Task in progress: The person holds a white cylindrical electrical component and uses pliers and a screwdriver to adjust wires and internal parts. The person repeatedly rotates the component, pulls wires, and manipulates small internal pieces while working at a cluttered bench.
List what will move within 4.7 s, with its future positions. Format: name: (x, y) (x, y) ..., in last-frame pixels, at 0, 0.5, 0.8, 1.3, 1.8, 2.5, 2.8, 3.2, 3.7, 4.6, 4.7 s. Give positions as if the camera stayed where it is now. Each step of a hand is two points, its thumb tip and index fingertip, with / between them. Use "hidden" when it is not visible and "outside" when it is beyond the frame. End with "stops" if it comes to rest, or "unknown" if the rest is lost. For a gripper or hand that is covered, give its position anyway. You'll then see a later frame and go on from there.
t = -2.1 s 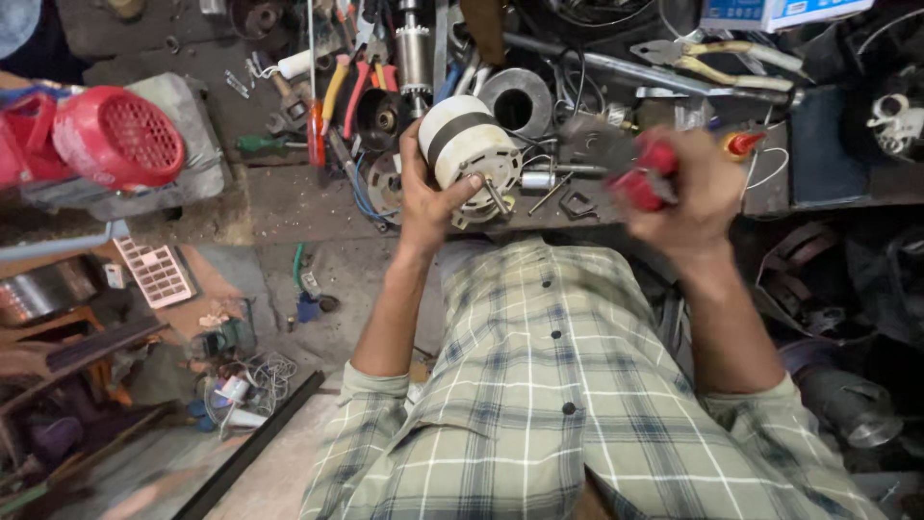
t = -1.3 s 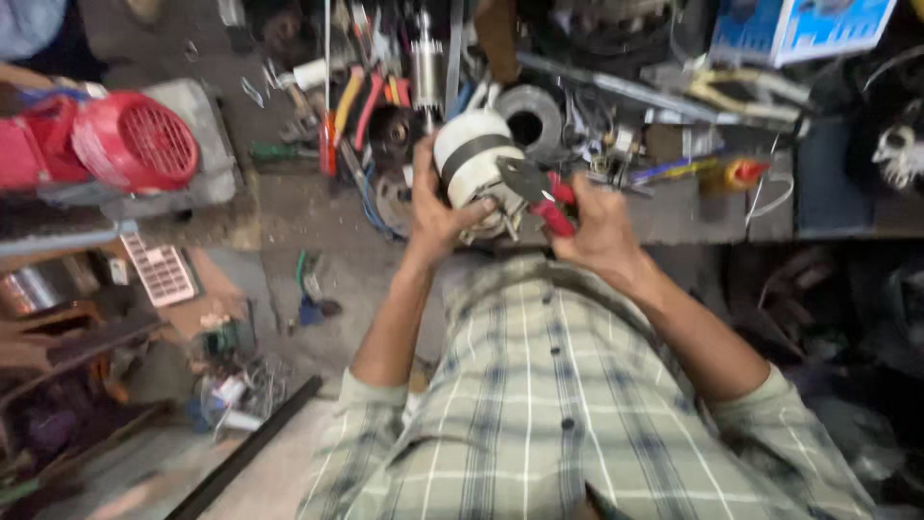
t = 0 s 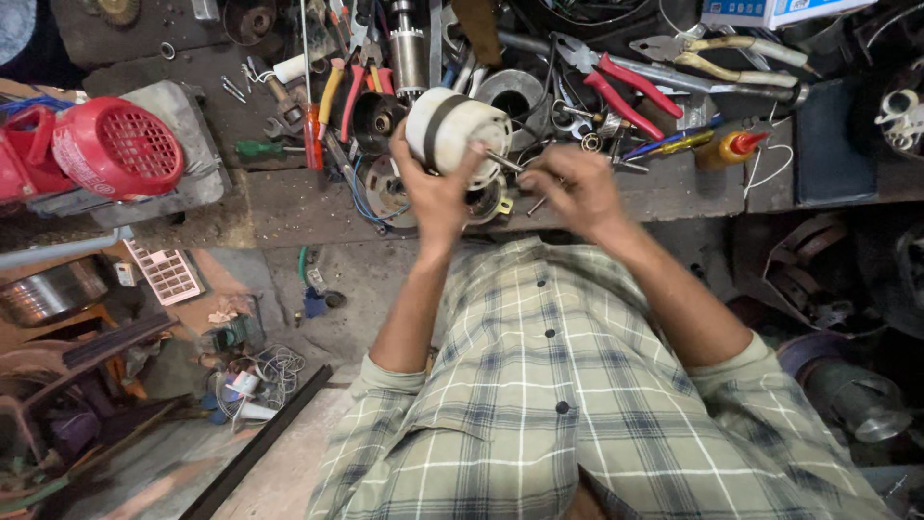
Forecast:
white cylindrical motor with black band: (456, 133) (451, 142) (446, 137) (457, 143) (447, 146) (438, 130) (450, 135) (479, 142) (481, 138) (439, 163) (437, 157)
red-handled pliers: (612, 81) (608, 69) (699, 156) (607, 218) (556, 147) (613, 111) stops
left hand: (478, 148)/(416, 117) (409, 134)/(443, 121) (408, 133)/(439, 123) (425, 133)/(451, 118) (411, 133)/(436, 115) (473, 145)/(393, 111) (486, 148)/(405, 117) (513, 175)/(444, 108) (520, 190)/(455, 118) (399, 169)/(424, 143) (401, 164)/(423, 138)
right hand: (529, 161)/(541, 162) (611, 108)/(636, 59) (635, 170)/(691, 139) (557, 186)/(569, 167) (565, 162)/(581, 141) (499, 173)/(499, 146) (504, 157)/(512, 153) (518, 184)/(506, 189) (521, 195)/(509, 194) (603, 123)/(611, 90) (602, 117)/(614, 94)

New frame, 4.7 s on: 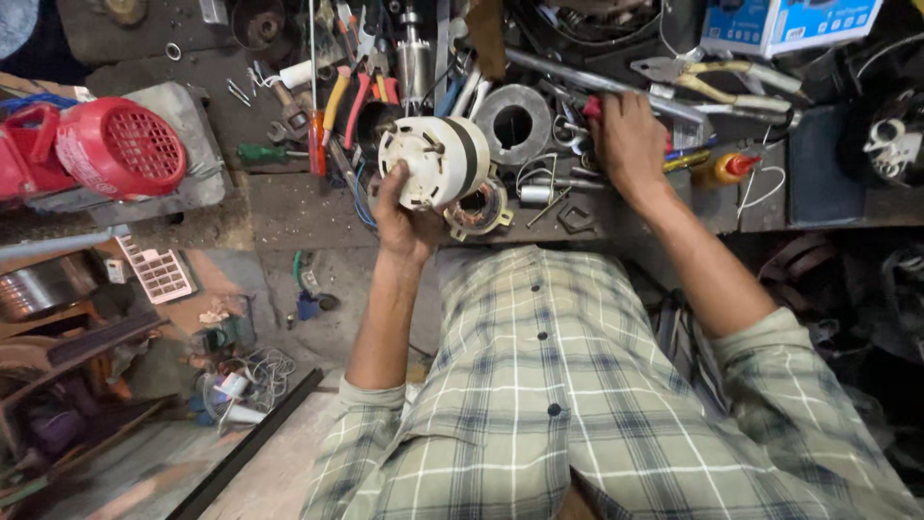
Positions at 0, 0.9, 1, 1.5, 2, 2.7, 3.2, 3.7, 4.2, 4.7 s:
white cylindrical motor with black band: (435, 162) (469, 132) (476, 131) (468, 128) (465, 129) (486, 161) (487, 157) (506, 179) (482, 193) (474, 183)
red-handled pliers: (601, 110) (623, 176) (634, 201) (541, 157) (538, 169) (606, 110) (606, 110) (606, 110) (594, 106) (594, 100)
left hand: (399, 169)/(420, 143) (442, 129)/(462, 116) (451, 125)/(472, 115) (449, 134)/(455, 112) (435, 129)/(449, 108) (435, 149)/(475, 130) (432, 148)/(475, 127) (477, 182)/(495, 162) (438, 172)/(482, 144) (437, 163)/(473, 132)
right hand: (593, 122)/(604, 100) (597, 188)/(619, 164) (605, 188)/(627, 189) (549, 176)/(568, 171) (549, 179)/(569, 172) (545, 182)/(528, 171) (544, 179)/(535, 162) (543, 204)/(531, 188) (598, 135)/(608, 97) (600, 136)/(623, 113)

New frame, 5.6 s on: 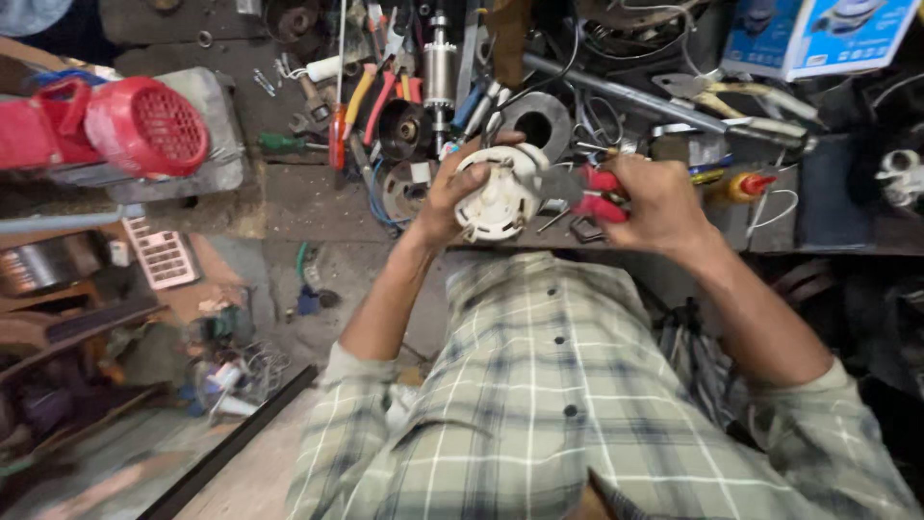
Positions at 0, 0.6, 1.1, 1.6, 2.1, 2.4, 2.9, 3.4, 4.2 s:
white cylindrical motor with black band: (497, 192) (494, 194) (505, 187) (515, 186) (519, 221) (514, 150) (485, 170) (487, 136) (507, 119)
red-handled pliers: (585, 188) (610, 214) (607, 103) (621, 112) (621, 112) (621, 112) (621, 112) (608, 107) (552, 181)
left hand: (483, 173)/(519, 142) (476, 178)/(505, 143) (472, 160)/(513, 132) (473, 156)/(520, 133) (490, 177)/(547, 172) (470, 162)/(499, 120) (443, 182)/(482, 148) (451, 143)/(482, 126) (474, 127)/(484, 103)
right hand: (594, 212)/(604, 189) (600, 219)/(613, 207) (604, 140)/(615, 100) (558, 195)/(539, 176) (565, 232)/(553, 222) (536, 247)/(581, 135) (526, 211)/(524, 131) (608, 129)/(629, 97) (556, 206)/(574, 191)

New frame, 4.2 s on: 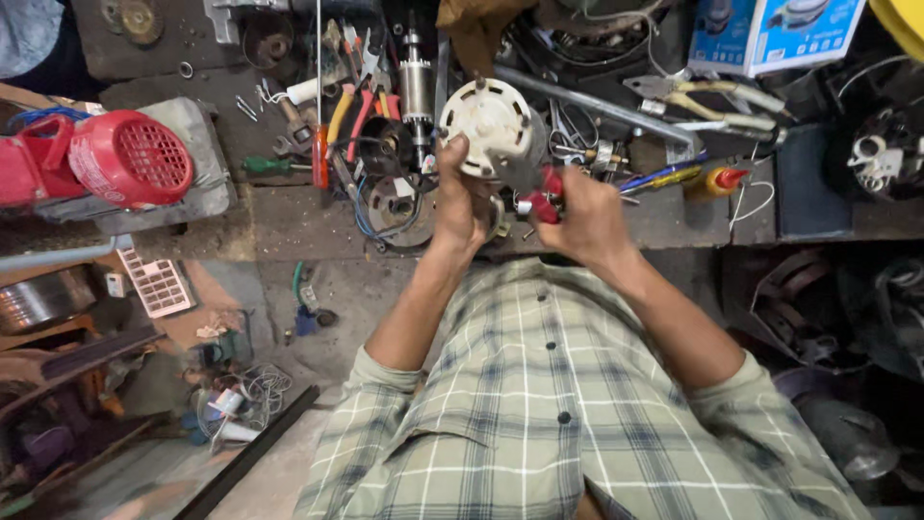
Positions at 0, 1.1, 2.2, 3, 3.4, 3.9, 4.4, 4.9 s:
white cylindrical motor with black band: (489, 130) (504, 160) (506, 168) (454, 186) (409, 277) (332, 274) (333, 224) (336, 220)
red-handled pliers: (537, 188) (609, 134) stops
left hand: (457, 139)/(467, 115) (452, 158)/(493, 133) (450, 160)/(494, 138) (397, 198)/(434, 164) (351, 272)/(395, 226) (337, 288)/(300, 245) (350, 242)/(313, 188) (359, 241)/(306, 196)
right hand: (543, 212)/(560, 196) (558, 194)/(536, 174) (560, 203)/(553, 194) (501, 193)/(501, 196) (466, 278)/(476, 291) (499, 236)/(492, 226) (425, 227)/(410, 212) (402, 163)/(394, 150)

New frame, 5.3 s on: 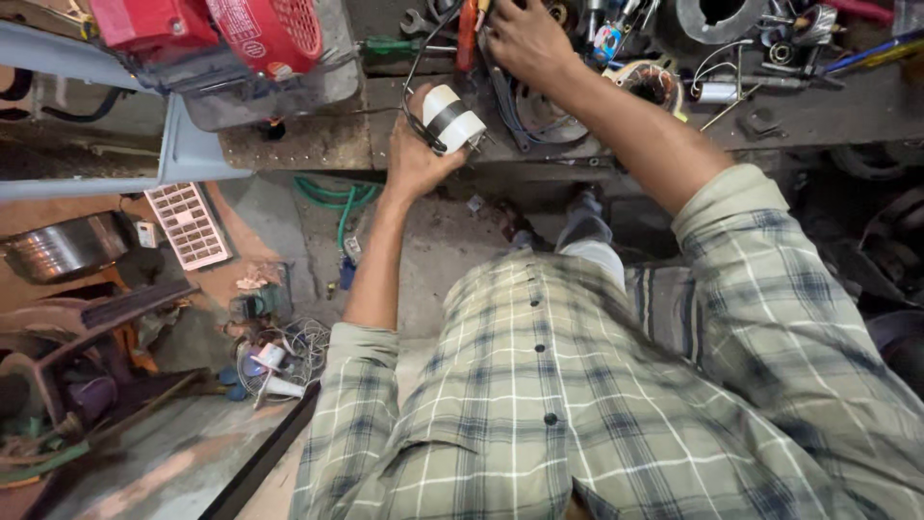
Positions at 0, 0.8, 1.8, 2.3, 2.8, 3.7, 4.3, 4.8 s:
white cylindrical motor with black band: (450, 120) (474, 121) (483, 123) (486, 118) (493, 119) (488, 127) (496, 137) (502, 145)
small silver wrench: hidden (516, 40) (524, 142) hidden hidden (518, 163) (517, 119) (554, 153)
left hand: (466, 149)/(430, 83) (488, 154)/(457, 89) (496, 156)/(466, 83) (495, 149)/(465, 79) (493, 158)/(462, 79) (507, 146)/(465, 96) (518, 162)/(479, 103) (513, 177)/(484, 109)
right hand: (496, 46)/(497, 30) (551, 46)/(547, 36) (541, 152)/(525, 134) (527, 153)/(529, 144) (529, 145)/(527, 134) (513, 200)/(509, 184) (510, 125)/(525, 120) (574, 138)/(579, 138)

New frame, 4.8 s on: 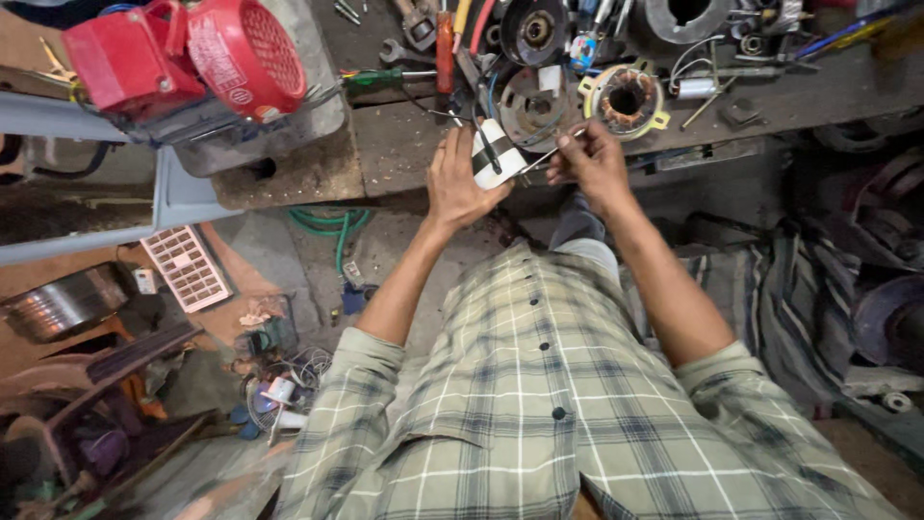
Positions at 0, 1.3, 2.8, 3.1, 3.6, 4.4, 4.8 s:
small silver wrench: (546, 156) (529, 152) (515, 195) (545, 185) (530, 145) (538, 164) (519, 195)
left hand: (507, 183)/(472, 120) (496, 152)/(460, 112) (495, 154)/(457, 112) (491, 157)/(456, 110) (493, 156)/(463, 107) (490, 162)/(468, 113) (491, 161)/(472, 120)
right hand: (564, 140)/(568, 139) (533, 171)/(534, 159) (530, 194)/(539, 196) (576, 188)/(569, 180) (557, 136)/(527, 122) (566, 162)/(558, 154) (531, 242)/(515, 227)

